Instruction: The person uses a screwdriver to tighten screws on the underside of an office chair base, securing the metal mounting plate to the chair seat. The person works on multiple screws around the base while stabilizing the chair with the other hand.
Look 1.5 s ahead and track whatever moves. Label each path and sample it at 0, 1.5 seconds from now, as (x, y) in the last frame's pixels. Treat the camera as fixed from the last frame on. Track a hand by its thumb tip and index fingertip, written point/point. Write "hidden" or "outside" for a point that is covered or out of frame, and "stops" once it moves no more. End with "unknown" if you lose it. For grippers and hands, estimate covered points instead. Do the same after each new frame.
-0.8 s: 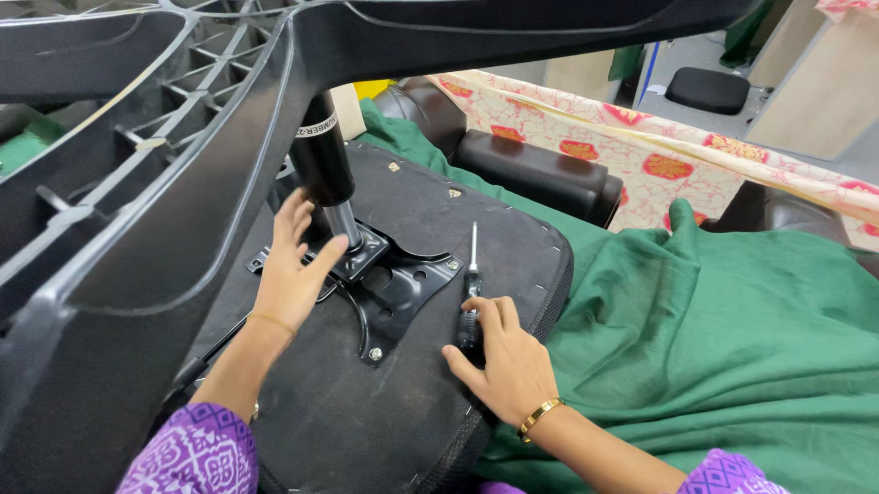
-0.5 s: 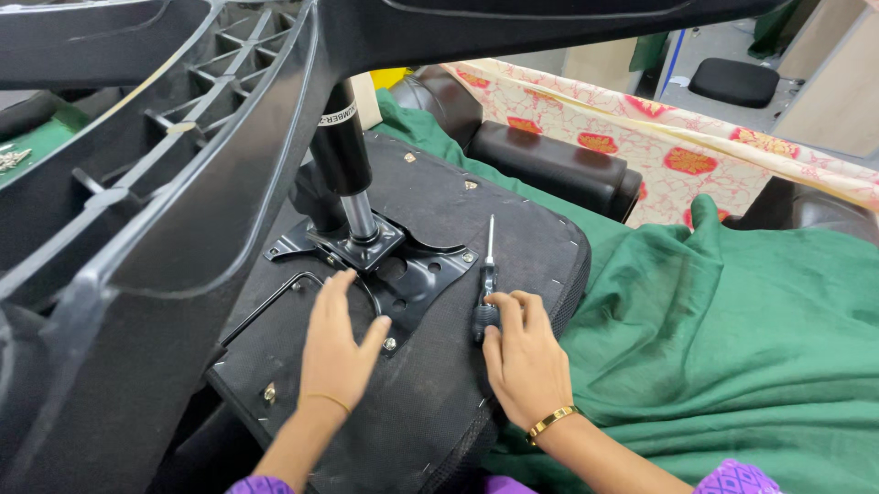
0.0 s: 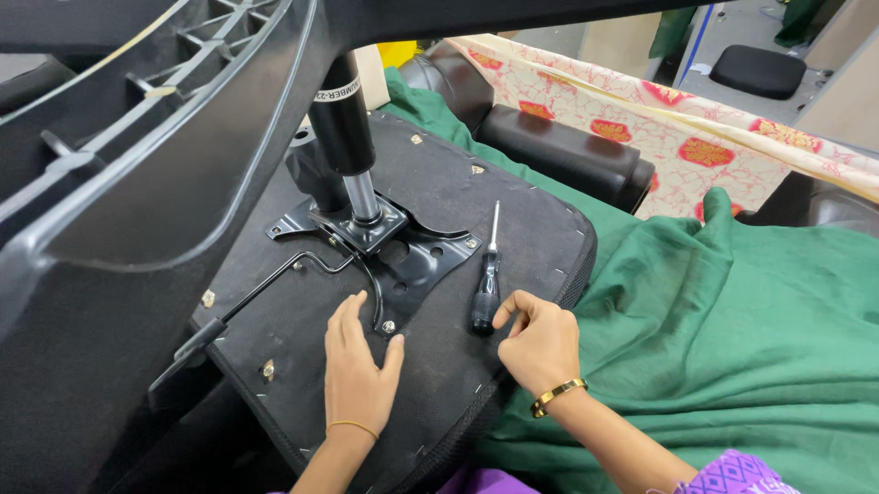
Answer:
left hand: (398, 338)/(359, 295) (330, 287)/(301, 264)
right hand: (522, 334)/(505, 321) (477, 314)/(476, 259)

